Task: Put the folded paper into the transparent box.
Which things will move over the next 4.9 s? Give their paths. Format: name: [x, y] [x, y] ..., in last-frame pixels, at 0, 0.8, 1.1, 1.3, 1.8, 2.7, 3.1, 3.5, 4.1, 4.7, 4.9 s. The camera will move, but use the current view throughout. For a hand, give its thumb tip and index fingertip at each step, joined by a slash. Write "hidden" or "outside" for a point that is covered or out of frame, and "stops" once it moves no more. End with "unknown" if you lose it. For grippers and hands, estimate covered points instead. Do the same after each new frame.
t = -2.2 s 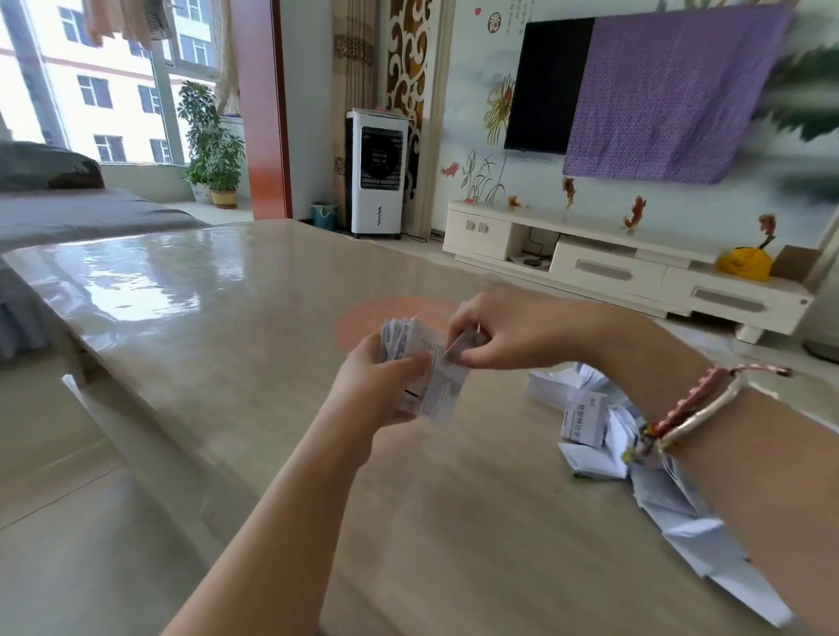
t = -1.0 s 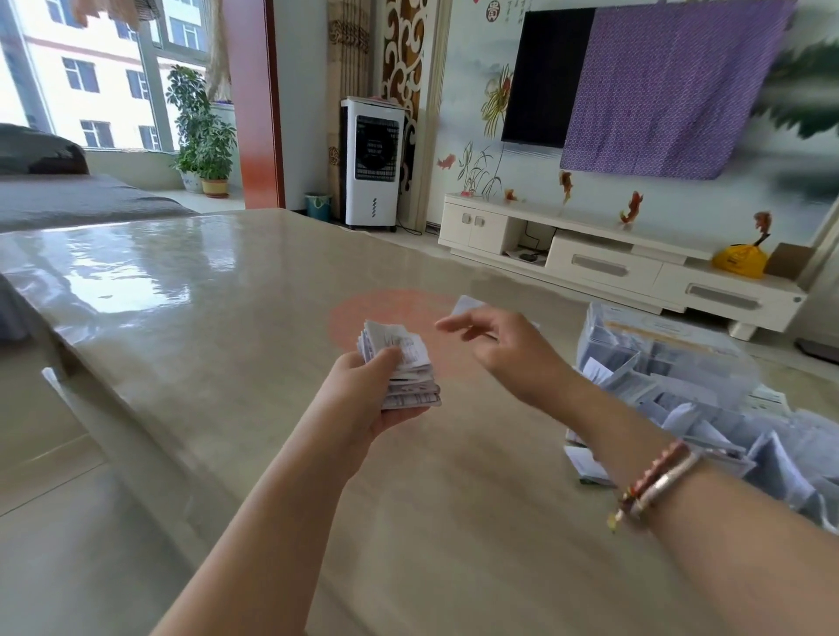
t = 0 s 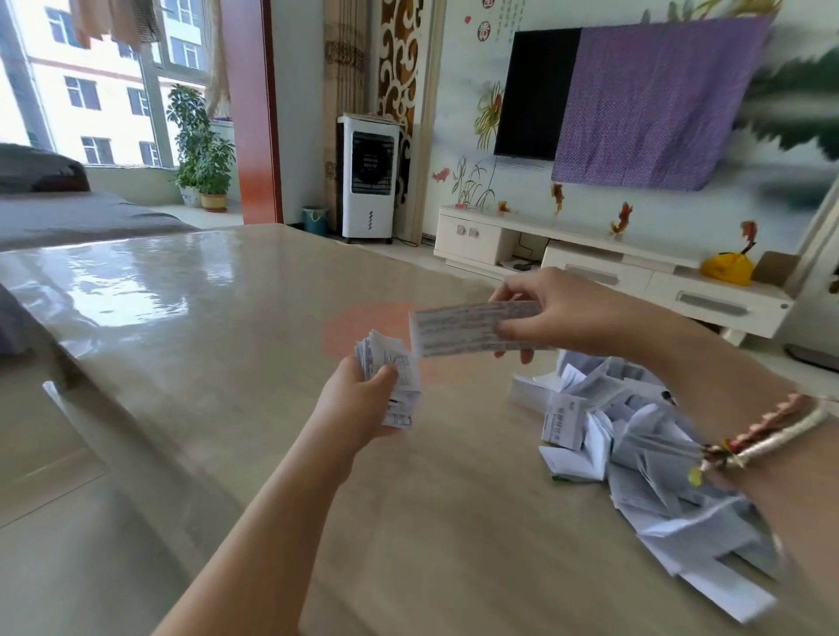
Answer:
stack of folded papers: [389, 380] [459, 396] [463, 403] [467, 404] [484, 406] [471, 419] [485, 435] [486, 437] [465, 428] [518, 469] [529, 472]
long folded printed leaflet: [472, 329] [531, 394] [525, 400] [522, 393] [555, 418] hidden hidden hidden hidden hidden hidden
folded leaflet with bold title: [564, 420] [564, 420] [564, 420] [564, 420] [558, 406] [546, 373] [503, 411] [490, 412] [466, 408] hidden hidden
folded paper with green edge: [570, 464] [570, 464] [570, 464] [570, 464] [570, 464] [570, 464] [570, 464] [570, 464] [552, 455] [528, 411] [543, 437]
left hand: [390, 371]/[394, 362] [472, 382]/[483, 370] [471, 390]/[486, 371] [468, 385]/[495, 383] [495, 392]/[506, 390] [483, 405]/[480, 408] [488, 396]/[511, 426] [504, 420]/[502, 421] [473, 416]/[475, 416] [549, 444]/[539, 435] [548, 455]/[570, 450]
right hand: [498, 323]/[495, 321] [490, 398]/[485, 381] [478, 389]/[493, 350] [473, 378]/[474, 368] [484, 413]/[487, 354] [552, 358]/[554, 354] [507, 399]/[503, 396] [523, 382]/[505, 391] [570, 439]/[584, 457] [554, 428]/[544, 431] [561, 449]/[553, 454]

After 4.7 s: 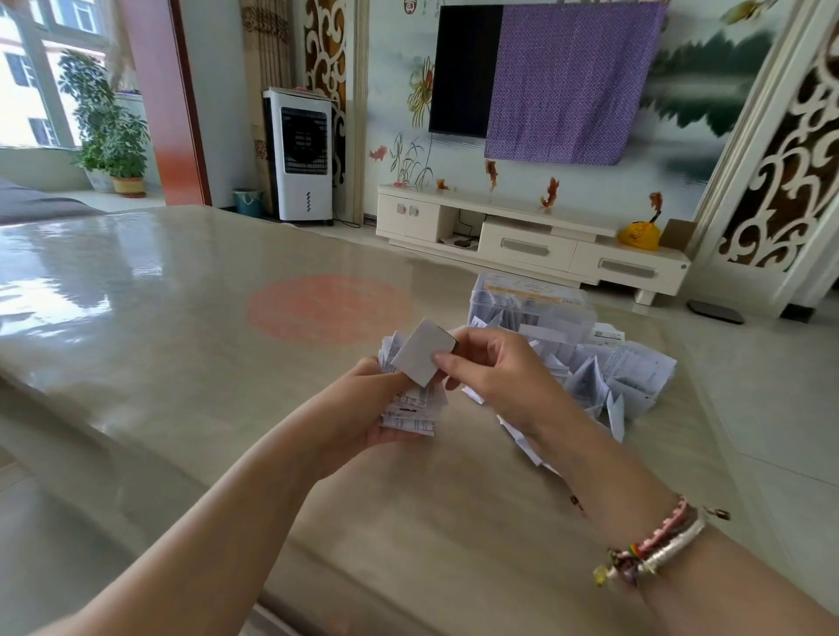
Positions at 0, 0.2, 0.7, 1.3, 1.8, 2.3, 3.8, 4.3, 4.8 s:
stack of folded papers: [410, 396] [418, 396] [422, 392] [405, 368] [410, 360] [426, 389] [422, 363] [446, 360] [447, 361]
folded paper with green edge: [423, 351] [438, 372] [429, 380] [408, 355] [407, 345] hidden hidden hidden hidden
narrow folded white paper: hidden hidden hidden [483, 348] [478, 311] [440, 344] [422, 348] hidden hidden
left hand: [431, 371]/[431, 369] [432, 380]/[452, 376] [424, 362]/[434, 373] [403, 355]/[413, 363] [403, 350]/[420, 360] [419, 373]/[446, 381] [419, 348]/[440, 358] [449, 343]/[434, 344] [452, 361]/[435, 349]
right hand: [435, 357]/[428, 362] [444, 375]/[437, 380] [432, 379]/[439, 387] [507, 331]/[494, 329] [507, 294]/[489, 285] [468, 304]/[452, 302] [490, 334]/[489, 323] [465, 336]/[454, 317] [444, 371]/[450, 335]

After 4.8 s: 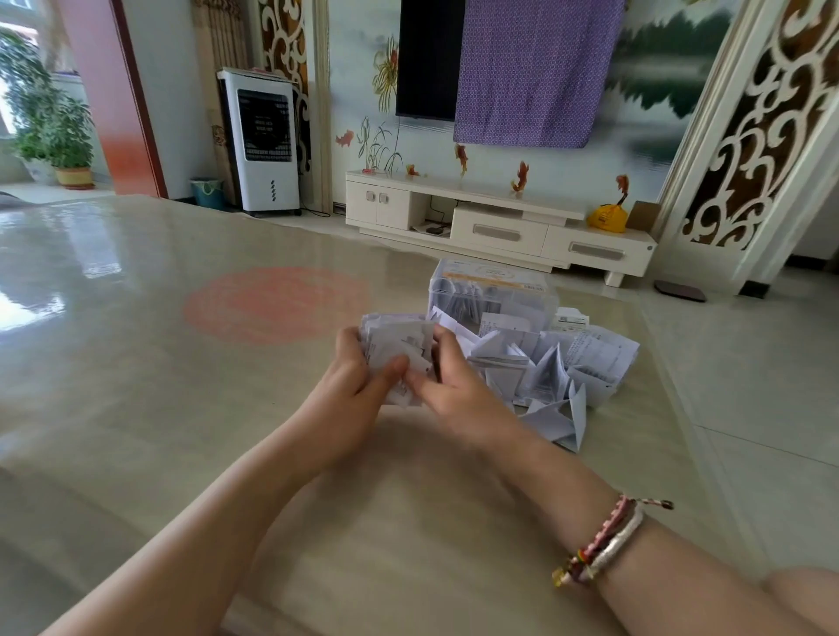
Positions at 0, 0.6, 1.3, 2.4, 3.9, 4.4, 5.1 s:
stack of folded papers: [397, 357] [387, 359] [378, 336] [383, 316] [403, 324] [405, 321] [418, 335]
large folded leaflet with black lettering: hidden [498, 365] [432, 336] [425, 343] [436, 341] [413, 325] hidden
wide folded white paper: hidden [504, 354] [472, 306] [439, 314] [439, 289] [502, 272] [437, 305]
left hand: [402, 357]/[385, 344] [390, 338]/[393, 348] [397, 325]/[394, 318] [402, 307]/[395, 295] [421, 319]/[424, 296] [408, 327]/[427, 306] [435, 326]/[418, 303]
right hand: [392, 368]/[401, 328] [503, 361]/[491, 338] [483, 314]/[487, 296] [450, 322]/[469, 324] [452, 307]/[456, 322] [511, 283]/[508, 294] [450, 306]/[448, 321]

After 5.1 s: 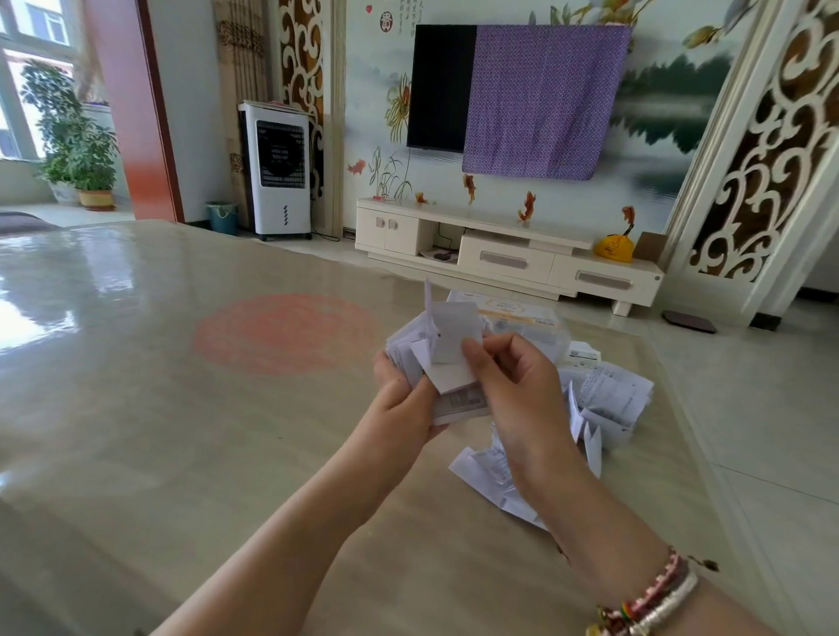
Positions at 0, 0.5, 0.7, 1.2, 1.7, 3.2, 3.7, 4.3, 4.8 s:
stack of folded papers: [430, 374] [430, 379] [428, 375] [416, 373] [419, 377] [369, 401] [406, 417] [405, 424] [420, 416]
wide folded white paper: [450, 344] [448, 341] [454, 343] [440, 367] [427, 379] [374, 404] hidden hidden hidden
small creased printed paper: [504, 457] [504, 457] [504, 457] [504, 457] [504, 457] [504, 457] [433, 390] [416, 411] [416, 396]
short folded white paper strip: [537, 501] [537, 501] [537, 501] [537, 501] [537, 501] [537, 501] [537, 501] [551, 496] [558, 494]
left hand: [448, 366]/[431, 341] [439, 347]/[432, 348] [430, 352]/[426, 344] [416, 357]/[406, 339] [427, 355]/[410, 344] [382, 392]/[368, 379] [430, 407]/[427, 404] [400, 381]/[427, 404] [411, 387]/[420, 400]
right hand: [463, 345]/[460, 360] [466, 346]/[460, 356] [478, 338]/[462, 346] [465, 366]/[478, 387] [437, 394]/[459, 397] [475, 424]/[490, 401] [451, 361]/[443, 358] [431, 408]/[405, 392] [577, 479]/[515, 463]

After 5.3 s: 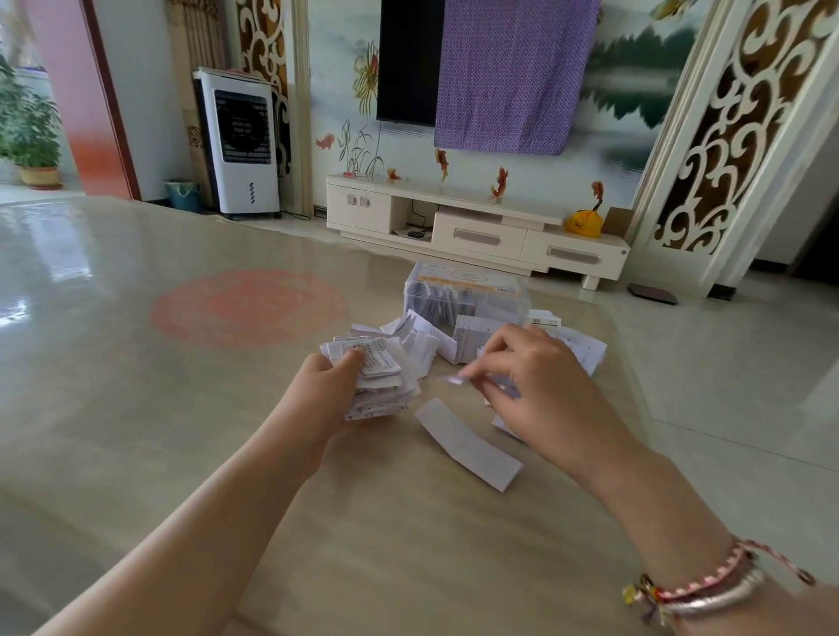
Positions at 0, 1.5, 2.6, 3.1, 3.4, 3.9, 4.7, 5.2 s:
stack of folded papers: [371, 376] [388, 367] [411, 378] [439, 373] [438, 357] [431, 359] [447, 362] [461, 366]
short folded white paper strip: [475, 380] [382, 353] hidden hidden hidden hidden hidden hidden
long white paper strip: [468, 445] [468, 445] [442, 383] [457, 362] [445, 342] hidden hidden hidden
broad folded white leaflet: hidden [570, 360] [570, 360] [570, 360] [574, 357] [556, 333] [478, 365] [472, 360]
left hand: [361, 351]/[375, 362] [380, 353]/[397, 349] [419, 355]/[430, 347] [445, 345]/[461, 340] [435, 331]/[439, 331] [431, 334]/[427, 333] [451, 333]/[461, 328] [465, 347]/[463, 339]
right hand: [465, 377]/[459, 375] [459, 432]/[450, 396] [439, 376]/[444, 369] [456, 351]/[474, 325] [553, 366]/[556, 340] [557, 330]/[556, 323] [479, 359]/[467, 360] [500, 366]/[497, 352]

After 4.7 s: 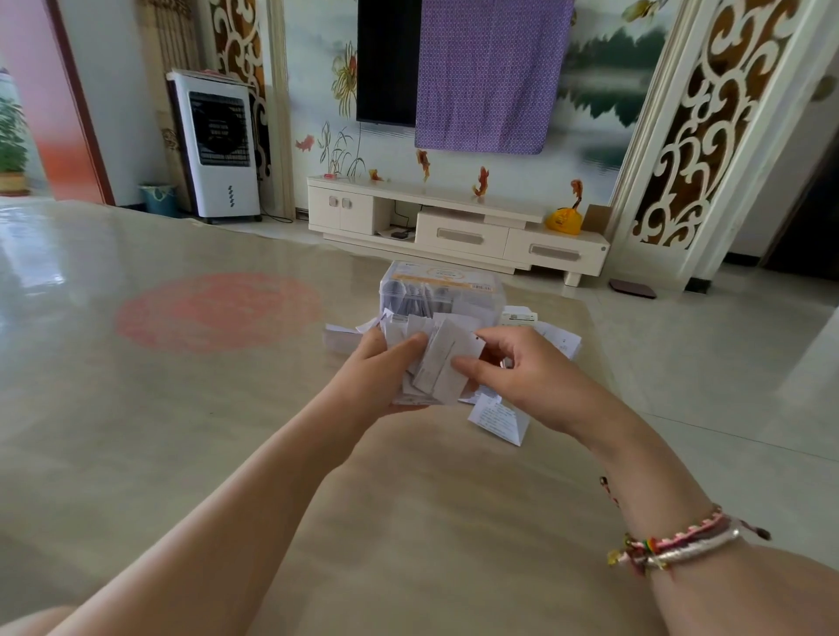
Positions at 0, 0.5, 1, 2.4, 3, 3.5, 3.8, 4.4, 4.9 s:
stack of folded papers: [419, 361] [434, 364] [406, 370] [396, 368] [394, 366] [409, 369] [408, 363] [404, 371] [404, 374]
broad folded white leaflet: [448, 362] [443, 357] [409, 360] hidden hidden hidden hidden hidden hidden
bent folded printed paper: [499, 418] [499, 418] [522, 436] [398, 364] hidden hidden hidden hidden hidden
zigzag folded printed paper: [480, 373] [480, 373] [480, 373] [480, 373] [463, 350] [436, 368] [420, 367] hidden hidden
left hand: [422, 331]/[433, 326] [437, 344]/[436, 337] [404, 350]/[407, 344] [400, 360]/[404, 353] [394, 351]/[384, 344] [423, 335]/[428, 331] [419, 352]/[425, 333] [413, 407]/[383, 355] [417, 421]/[392, 354]
right hand: [451, 356]/[439, 357] [472, 363]/[468, 349] [516, 420]/[508, 406] [533, 382]/[489, 380] [449, 335]/[456, 341] [429, 332]/[442, 343] [428, 335]/[454, 315] [415, 395]/[412, 342] [411, 387]/[415, 348]

